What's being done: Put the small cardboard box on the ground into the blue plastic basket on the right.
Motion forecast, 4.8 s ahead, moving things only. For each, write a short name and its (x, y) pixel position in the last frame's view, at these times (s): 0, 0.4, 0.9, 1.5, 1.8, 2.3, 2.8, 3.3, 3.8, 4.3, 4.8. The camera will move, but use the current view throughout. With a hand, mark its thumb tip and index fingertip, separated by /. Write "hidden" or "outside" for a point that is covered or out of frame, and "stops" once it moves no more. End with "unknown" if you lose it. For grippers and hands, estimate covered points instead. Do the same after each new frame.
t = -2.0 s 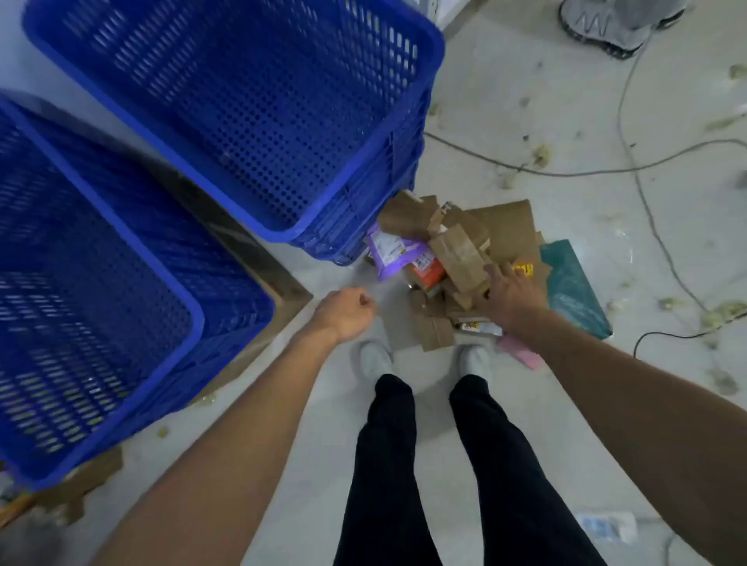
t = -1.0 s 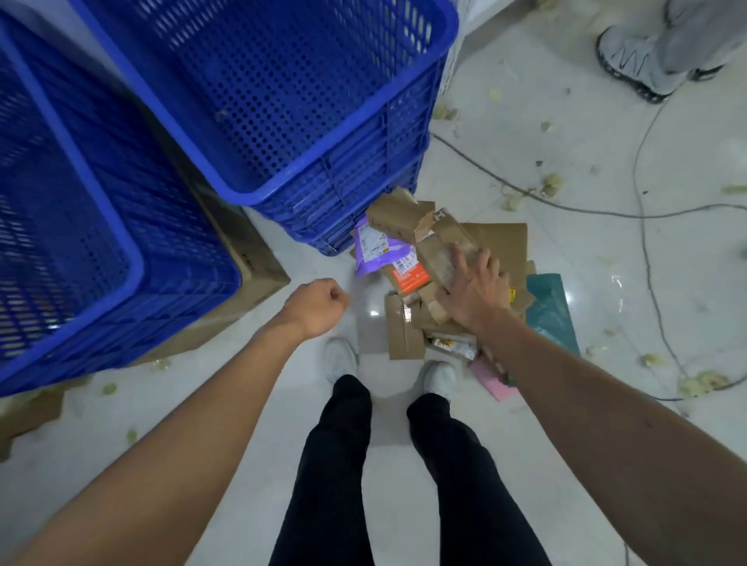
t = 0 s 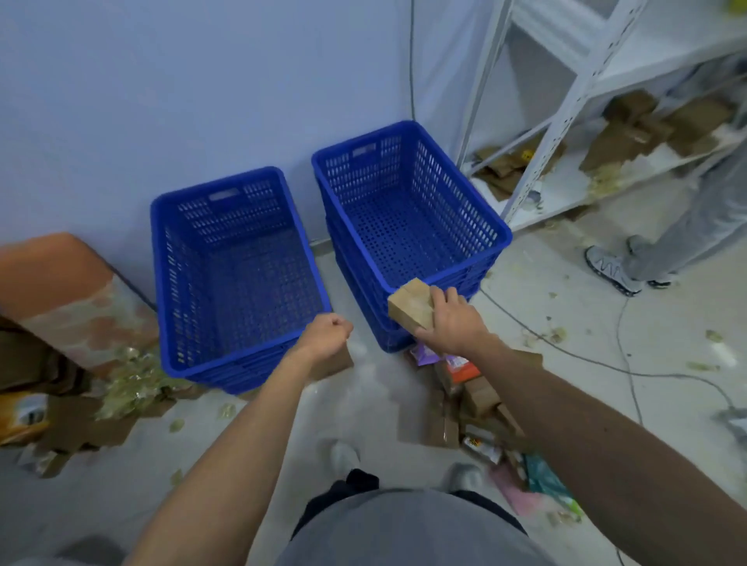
small clear-taped cardboard box: (414, 306) (408, 282) (415, 248) (402, 265) (396, 284) (387, 290) (393, 303) (394, 305) (397, 297) stops
left hand: (348, 330)/(349, 342) (334, 291)/(331, 307) (368, 274)/(368, 286) (379, 264)/(359, 265) (372, 263)/(356, 267) (360, 258)/(341, 258) (360, 257)/(341, 257) (361, 260)/(342, 259) (361, 261)/(340, 261) (365, 254)/(350, 260) (374, 278)/(364, 291)
right hand: (414, 331)/(433, 293) (409, 309)/(428, 264) (422, 269)/(428, 230) (413, 278)/(407, 252) (407, 296)/(400, 275) (395, 302)/(393, 280) (401, 305)/(395, 294) (404, 303)/(408, 289) (410, 298)/(414, 297) (422, 271)/(428, 268) (445, 304)/(456, 302)

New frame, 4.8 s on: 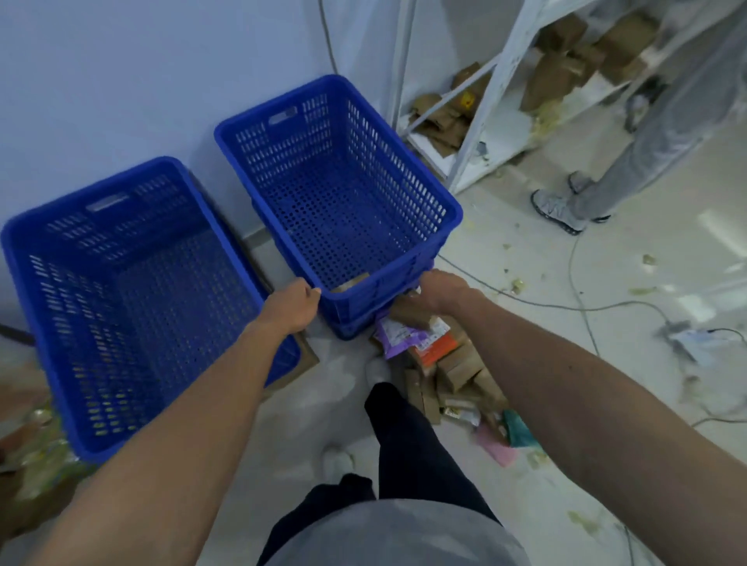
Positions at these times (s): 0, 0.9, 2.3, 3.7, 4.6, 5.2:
small plain cardboard box: (411, 312) (411, 312) (433, 315) (336, 232) (332, 258) (332, 267)
left hand: (318, 287)/(309, 304) (392, 331)/(385, 341) (392, 343)/(392, 352) (280, 256)/(284, 271) (295, 231)/(292, 223) (294, 228)/(291, 220)
right hand: (408, 302)/(419, 294) (453, 342)/(455, 334) (446, 337)/(445, 299) (351, 257)/(340, 207) (351, 263)/(335, 242) (354, 275)/(345, 258)

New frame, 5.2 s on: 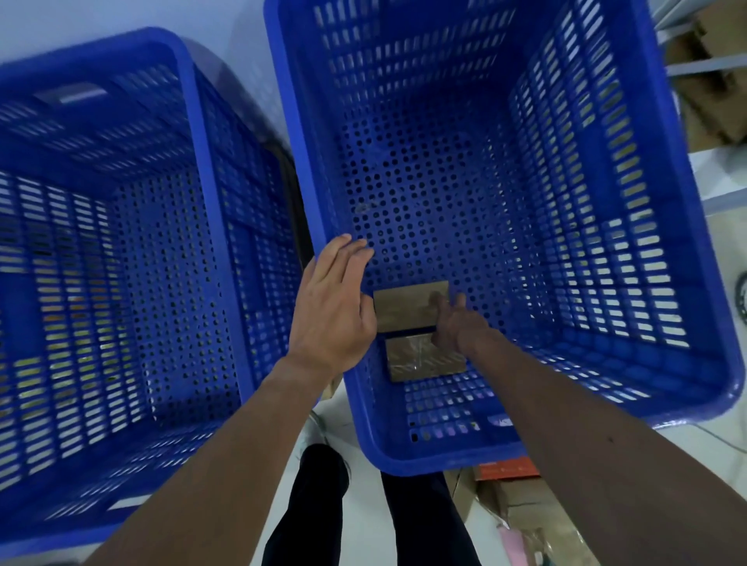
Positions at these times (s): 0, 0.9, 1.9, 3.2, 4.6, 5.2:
small cardboard box with yellow sticker: (565, 545) (565, 545) (565, 545) (584, 552) outside outside
left hand: (362, 287)/(365, 250) (357, 286)/(364, 252) (362, 403)/(376, 358) outside outside outside
right hand: (440, 338)/(436, 295) (418, 326)/(404, 286) (535, 457)/(553, 414) outside outside outside

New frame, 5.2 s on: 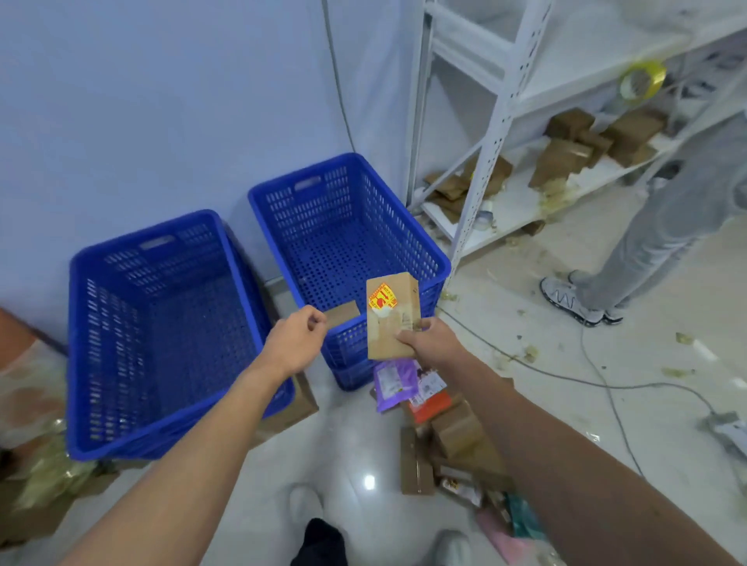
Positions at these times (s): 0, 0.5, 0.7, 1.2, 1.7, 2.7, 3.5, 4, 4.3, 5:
small cardboard box with yellow sticker: (392, 315) (351, 275) (344, 266) (343, 274) (334, 307) (331, 300) stops
left hand: (320, 320)/(327, 322) (275, 274)/(282, 277) (283, 268)/(290, 271) (298, 256)/(304, 260) (301, 258)/(303, 263) (301, 255)/(301, 261) (302, 284)/(308, 285) (325, 356)/(331, 355) (363, 398)/(367, 396) (418, 447)/(419, 445)
right hand: (396, 333)/(408, 331) (350, 282)/(369, 286) (346, 271)/(365, 268) (348, 272)/(355, 262) (338, 294)/(328, 292) (345, 298)/(336, 284) (370, 302)/(377, 297) (417, 396)/(426, 384) (459, 457)/(469, 449) (462, 451)/(455, 422)

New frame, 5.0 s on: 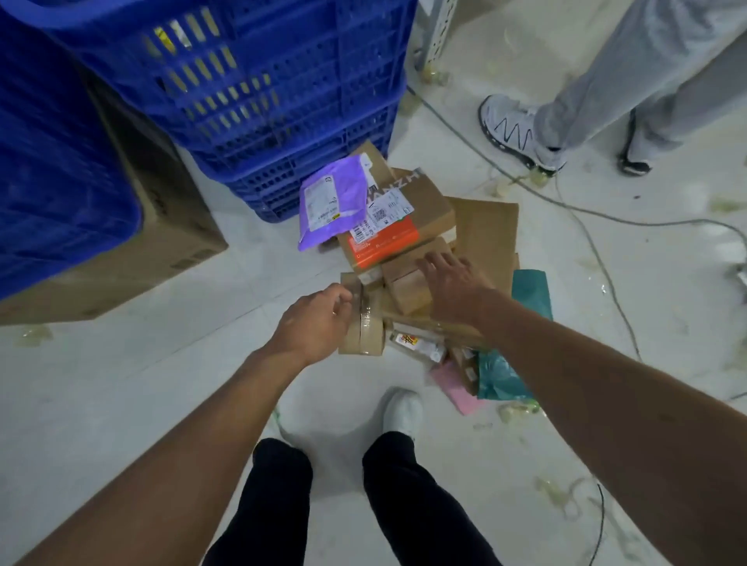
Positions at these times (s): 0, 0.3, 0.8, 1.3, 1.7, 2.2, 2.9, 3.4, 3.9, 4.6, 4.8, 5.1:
small cardboard box with taped seam: (417, 277) (413, 280) (432, 287) (418, 318) hidden hidden outside outside outside outside stops
left hand: (345, 300)/(349, 295) (343, 290)/(345, 286) (331, 292)/(331, 289) (161, 315)/(182, 307) unknown
right hand: (423, 305)/(418, 260) (417, 306)/(404, 259) (430, 310)/(425, 258) (397, 399)/(417, 253) outside unknown

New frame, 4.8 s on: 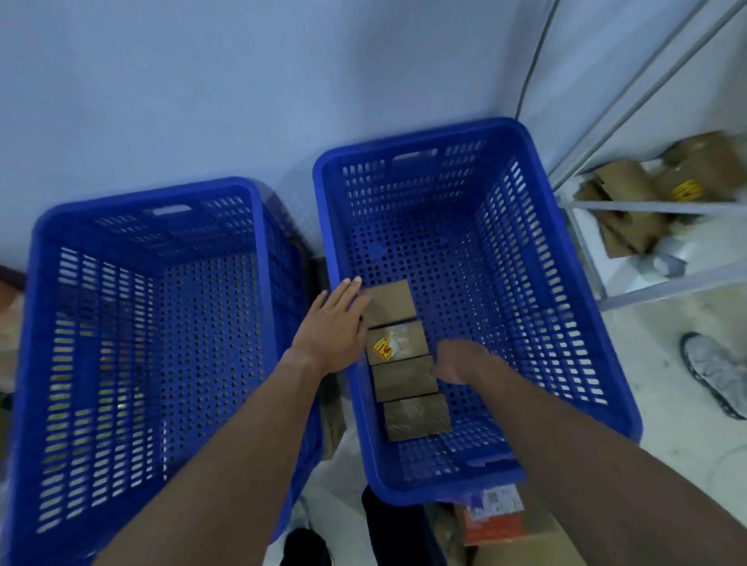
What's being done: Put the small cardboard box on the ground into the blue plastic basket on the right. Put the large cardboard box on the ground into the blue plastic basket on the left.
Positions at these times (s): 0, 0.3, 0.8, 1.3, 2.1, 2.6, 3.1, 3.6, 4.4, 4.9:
large cardboard box with orange label: (502, 511) (502, 511) (502, 511) (502, 511) (502, 511) (515, 536) outside outside outside outside
left hand: (364, 318)/(366, 289) (353, 370)/(351, 342) outside/(329, 530) outside (445, 543)/(441, 538) (476, 559)/(477, 551) outside outside outside outside
right hand: (437, 367)/(445, 365) (438, 414)/(455, 421) outside outside (545, 538)/(570, 537) (559, 550)/(566, 547) outside outside outside outside

